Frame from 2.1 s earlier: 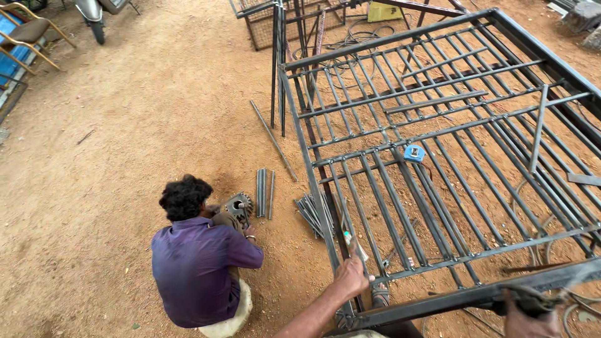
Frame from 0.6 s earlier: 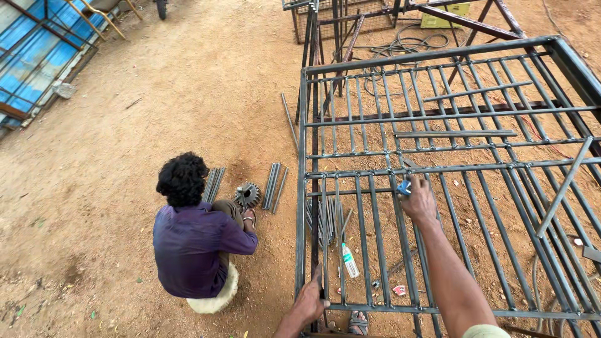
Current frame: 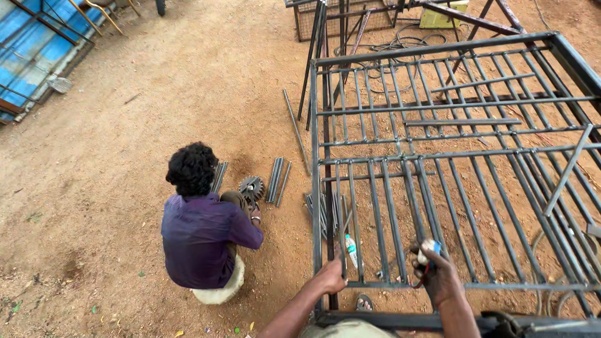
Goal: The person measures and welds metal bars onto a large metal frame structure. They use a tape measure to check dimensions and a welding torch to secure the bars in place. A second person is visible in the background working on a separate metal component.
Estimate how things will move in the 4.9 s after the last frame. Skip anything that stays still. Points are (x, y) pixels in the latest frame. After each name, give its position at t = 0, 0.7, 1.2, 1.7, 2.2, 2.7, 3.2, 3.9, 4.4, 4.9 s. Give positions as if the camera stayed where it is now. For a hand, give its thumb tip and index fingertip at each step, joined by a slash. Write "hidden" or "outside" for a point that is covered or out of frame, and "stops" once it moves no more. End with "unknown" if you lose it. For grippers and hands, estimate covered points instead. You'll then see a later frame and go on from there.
blue tape measure: (430, 250) (408, 288) (381, 286) (443, 281) (406, 266) (402, 265) (402, 263) (423, 187) (399, 170) (400, 169)
thin steel bar: (340, 221) (341, 218) (346, 206) (337, 216) (344, 215) (344, 217) (345, 217) (346, 213) (350, 219) (351, 221)
left hand: (342, 282)/(333, 241) (348, 266)/(343, 261) (354, 259)/(354, 266) (338, 237)/(331, 236) (348, 237)/(340, 230) (352, 241)/(337, 233) (351, 238)/(339, 236) (347, 241)/(341, 240) (352, 245)/(345, 241) (349, 253)/(343, 245)
right hand: (427, 249)/(422, 244) (400, 286)/(408, 275) (373, 292)/(371, 272) (427, 283)/(434, 276) (399, 277)/(399, 269) (396, 276)/(396, 271) (398, 275)/(396, 271) (419, 195)/(420, 194) (398, 182)/(396, 181) (396, 181)/(397, 181)

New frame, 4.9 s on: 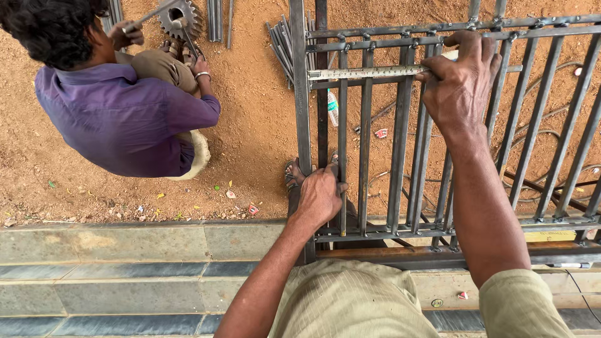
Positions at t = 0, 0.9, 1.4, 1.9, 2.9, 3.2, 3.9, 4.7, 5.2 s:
blue tape measure: (441, 64) (478, 154) (426, 217) (420, 213) (420, 209) (421, 208) (425, 263) (432, 275) (432, 275)
black welding electrode holder: (492, 270) (492, 270) (492, 270) (492, 270) (492, 270) (492, 270) (492, 270) (492, 270) (490, 252)
left hand: (340, 188)/(332, 175) (339, 172)/(333, 165) (348, 158)/(337, 158) (349, 161)/(336, 160) (350, 165)/(339, 162) (350, 164)/(338, 161) (351, 161)/(337, 157) (345, 168)/(335, 162) (345, 165)/(332, 159)
right hand: (424, 70)/(425, 69) (459, 157)/(463, 153) (413, 212)/(415, 208) (411, 207)/(408, 205) (407, 205)/(408, 202) (408, 204)/(409, 201) (412, 261)/(422, 248) (432, 268)/(451, 258) (483, 253)/(503, 253)

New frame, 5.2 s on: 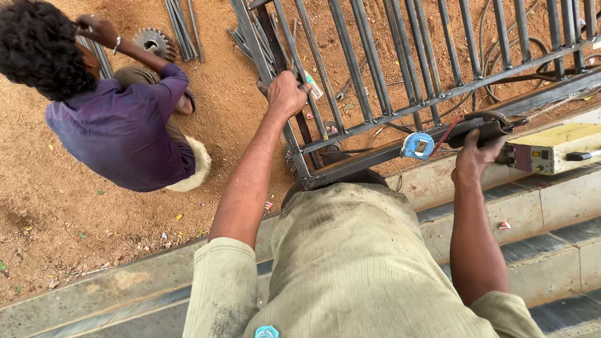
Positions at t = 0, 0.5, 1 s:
black welding electrode holder: (481, 130) (460, 186) (381, 187)
right hand: (474, 131)/(493, 124) (424, 193)/(451, 177) (364, 205)/(381, 166)

